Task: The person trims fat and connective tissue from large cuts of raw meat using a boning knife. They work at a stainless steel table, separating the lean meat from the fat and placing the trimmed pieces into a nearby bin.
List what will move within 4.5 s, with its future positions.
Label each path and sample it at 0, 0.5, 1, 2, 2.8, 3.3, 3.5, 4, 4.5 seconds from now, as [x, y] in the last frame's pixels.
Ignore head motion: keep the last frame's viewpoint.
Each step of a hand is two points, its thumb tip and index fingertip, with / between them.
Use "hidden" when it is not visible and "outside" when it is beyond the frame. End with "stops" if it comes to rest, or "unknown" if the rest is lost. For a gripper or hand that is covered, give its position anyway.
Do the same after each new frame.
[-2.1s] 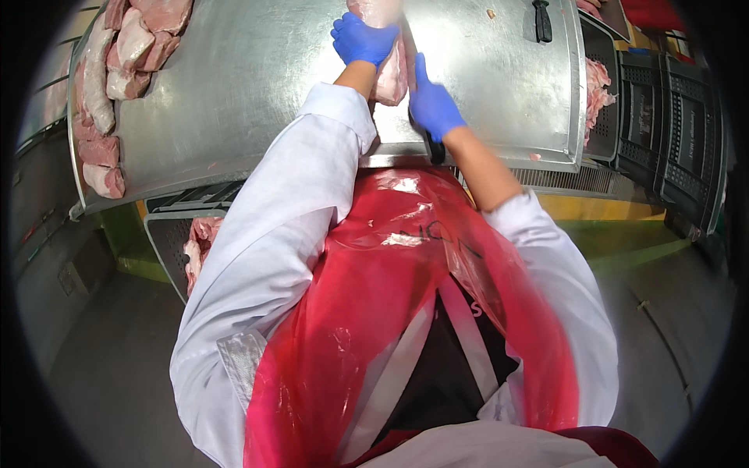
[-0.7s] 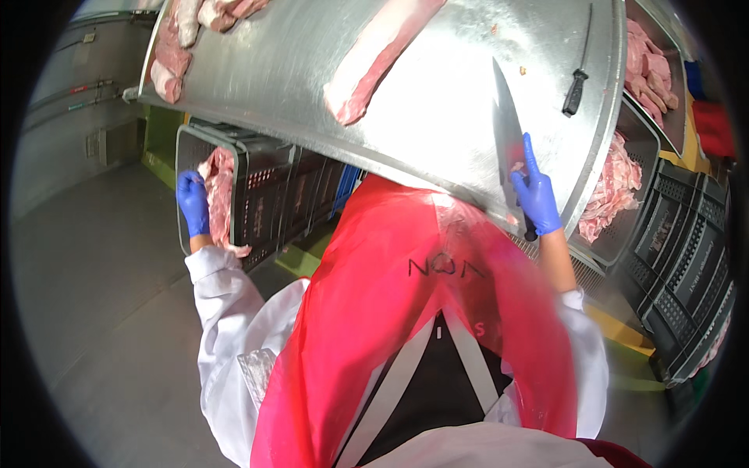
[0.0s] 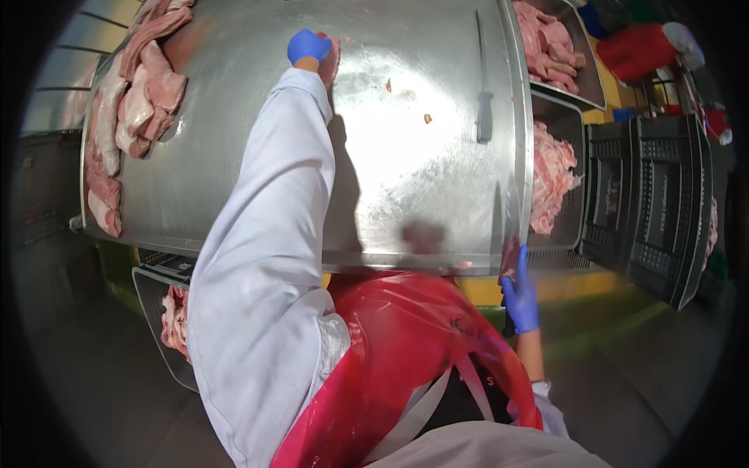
large black-handled knife: [511, 252] [474, 187] [407, 173] [366, 146] [334, 193] [312, 153] [313, 209] [286, 164] [284, 212]
long pink pork loin: [328, 70] [319, 145] [305, 151] [337, 138] [313, 154] [310, 151] [298, 163] [286, 167] [278, 166]
long strip of fatty meat: hidden hidden hidden [367, 99] [314, 111] [298, 120] [284, 129] [262, 142] [197, 166]
left hand: [329, 38]/[318, 38] [379, 112]/[373, 113] [375, 114]/[371, 113] [394, 84]/[387, 93] [346, 56]/[347, 70] [314, 40]/[320, 55] [282, 44]/[289, 58] [242, 42]/[256, 56] [90, 152]/[93, 142]
right hand: [506, 278]/[525, 245] [470, 212]/[492, 178] [408, 181]/[409, 141] [360, 150]/[368, 120] [335, 199]/[335, 161] [310, 172]/[314, 137] [315, 219]/[315, 181] [276, 169]/[282, 139] [281, 213]/[286, 180]

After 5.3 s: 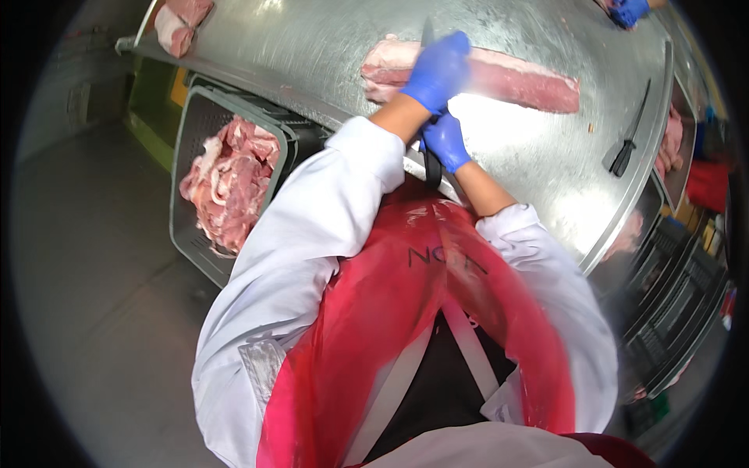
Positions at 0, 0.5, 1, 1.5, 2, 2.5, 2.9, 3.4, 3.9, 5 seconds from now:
large black-handled knife: [429, 111] [404, 96] [369, 115] [562, 242] [542, 195] [475, 158] [507, 195] [570, 202] [566, 194] [602, 273]
long strip of fatty meat: [410, 53] [437, 48] [540, 81] [544, 136] [518, 145] [528, 146] [552, 146] [552, 146] [565, 142] hidden
left hand: [460, 55]/[459, 44] [511, 69]/[512, 55] [669, 157]/[673, 139] [506, 144]/[496, 117] [444, 152]/[429, 143] [452, 165]/[442, 162] [304, 135]/[294, 126] [529, 155]/[537, 124] [561, 152]/[553, 144] [716, 237]/[711, 226]
right hand: [423, 114]/[439, 85] [400, 94]/[407, 80] [401, 135]/[401, 111] [562, 266]/[574, 233] [547, 203]/[547, 173] [488, 176]/[469, 143] [527, 214]/[516, 183] [569, 207]/[579, 189] [556, 223]/[569, 204] [592, 285]/[596, 272]

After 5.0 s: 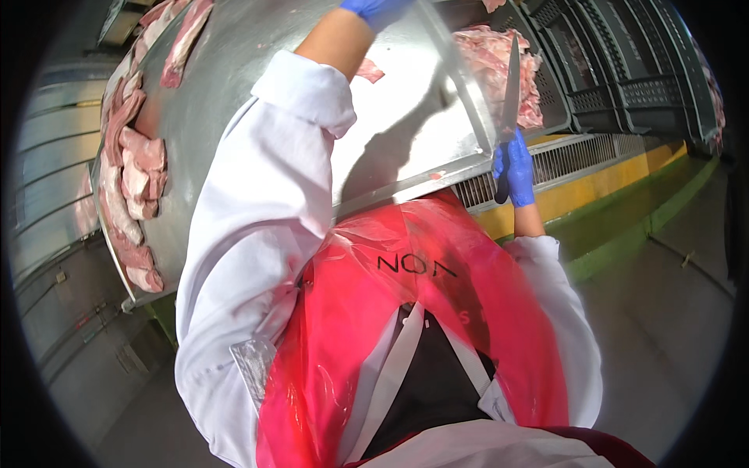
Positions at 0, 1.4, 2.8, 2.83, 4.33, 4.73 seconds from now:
large black-handled knife: [510, 117] [331, 106] [314, 97] [319, 102] [323, 173] [314, 177]
long pink pork loin: [265, 147] [265, 147] [303, 153] [303, 153] [289, 162] [276, 172]
long strip of white fat: hidden hidden hidden hidden [283, 130] [275, 146]
left hand: outside [185, 294]/[173, 300] [297, 91]/[298, 97] [296, 91]/[297, 97] [286, 68]/[286, 73] [259, 70]/[261, 80]
right hand: [512, 139]/[509, 123] [322, 100]/[326, 103] [320, 105]/[317, 82] [325, 111]/[321, 88] [320, 174]/[312, 145] [310, 180]/[303, 153]

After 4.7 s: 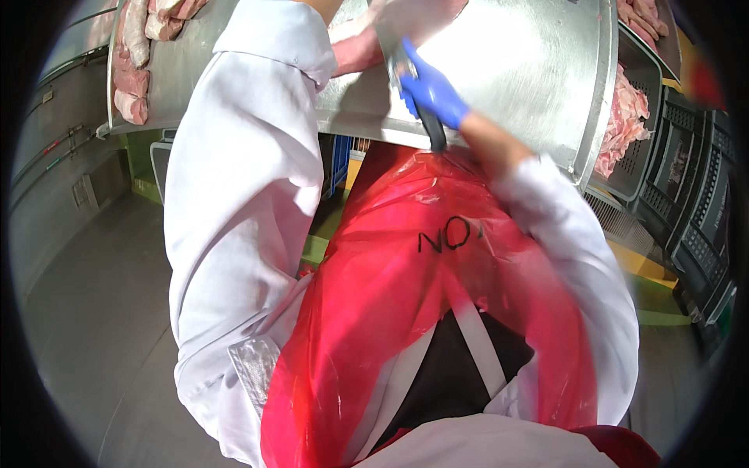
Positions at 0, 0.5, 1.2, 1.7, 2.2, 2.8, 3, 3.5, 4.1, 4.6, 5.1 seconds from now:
large black-handled knife: [404, 73] [366, 90] [361, 47] [355, 71] [323, 53] [268, 100] [333, 61] [411, 9] [398, 68] [493, 158] [584, 139]
long pink pork loin: [372, 42] [329, 54] [364, 38] [324, 47] [278, 67] [283, 67] [283, 67] [341, 37] [414, 18] [414, 18] [434, 36]
trimmed pork loin half: hidden hidden hidden hidden hidden hidden hidden hidden [334, 67] [313, 37] hidden
long strip of white fat: [392, 14] [344, 34] [328, 24] [305, 41] [274, 53] [140, 170] [184, 206] hidden hidden hidden hidden
left hand: outside outside [333, 13]/outside [366, 14]/[359, 11] [336, 15]/[330, 12] [119, 156]/[121, 149] [142, 269]/[143, 265] [303, 60]/[285, 34] [333, 63]/[332, 55] [311, 20]/[318, 1] [405, 23]/[403, 31]
right hand: [400, 74]/[405, 41] [363, 103]/[374, 67] [361, 58]/[374, 24] [352, 94]/[362, 75] [324, 77]/[330, 60] [271, 113]/[269, 83] [328, 76]/[335, 37] [410, 20]/outside [409, 76]/[394, 38] [502, 182]/[505, 140] [574, 165]/[596, 136]

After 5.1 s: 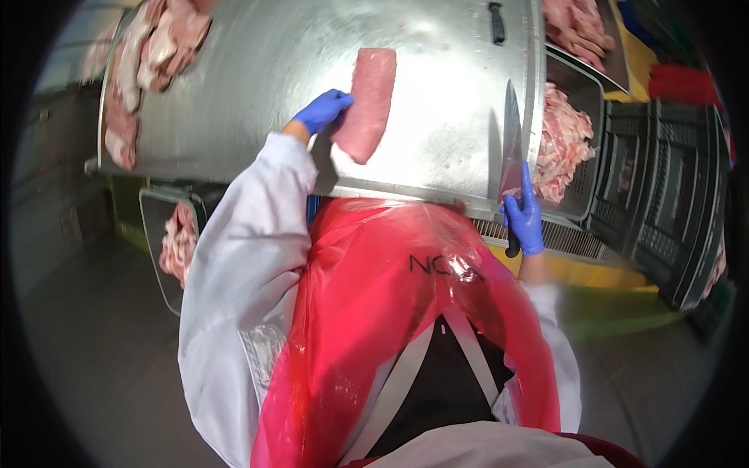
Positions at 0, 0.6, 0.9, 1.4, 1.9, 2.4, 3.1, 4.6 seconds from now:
large black-handled knife: [511, 167] [393, 83] [397, 114] [430, 118] [492, 110] [537, 214] [438, 116] [442, 119]
long pink pork loin: [367, 103] [388, 116] [386, 115] [388, 113] [390, 117] [386, 130] hidden hidden
small sliver of fat: hidden [364, 85] [363, 90] [137, 200] hidden hidden hidden hidden
left hand: [346, 92]/[346, 99] [361, 80]/[362, 84] [355, 80]/[357, 83] [129, 210]/[129, 206] [388, 120]/[403, 109] [381, 107]/[393, 105] [247, 42]/[224, 39] [156, 47]/[159, 51]
right hand: [506, 194]/[524, 161] [395, 91]/[395, 58] [400, 121]/[389, 91] [437, 141]/[435, 102] [486, 138]/[505, 104] [525, 231]/[551, 214] [438, 133]/[449, 105] [431, 135]/[437, 128]

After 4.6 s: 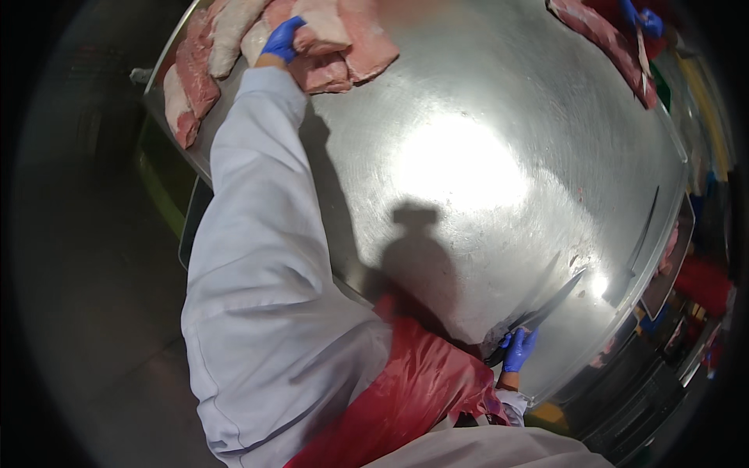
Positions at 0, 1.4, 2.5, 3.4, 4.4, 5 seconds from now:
large black-handled knife: [532, 318] [539, 318] [557, 329] [560, 274] [559, 243] [532, 270]
fat-covered pork loin: [321, 23] [490, 242] [473, 234] [492, 261] stops
left hand: [306, 19]/[307, 28] [482, 266]/[492, 221] [482, 229]/[482, 223] [554, 248]/[573, 217] [555, 249]/[574, 224] [533, 260]/[559, 234]
right hand: [519, 329]/[525, 324] [532, 326]/[541, 316] [537, 274]/[540, 268] [560, 283]/[559, 272] [569, 231]/[581, 218] [532, 278]/[550, 254]

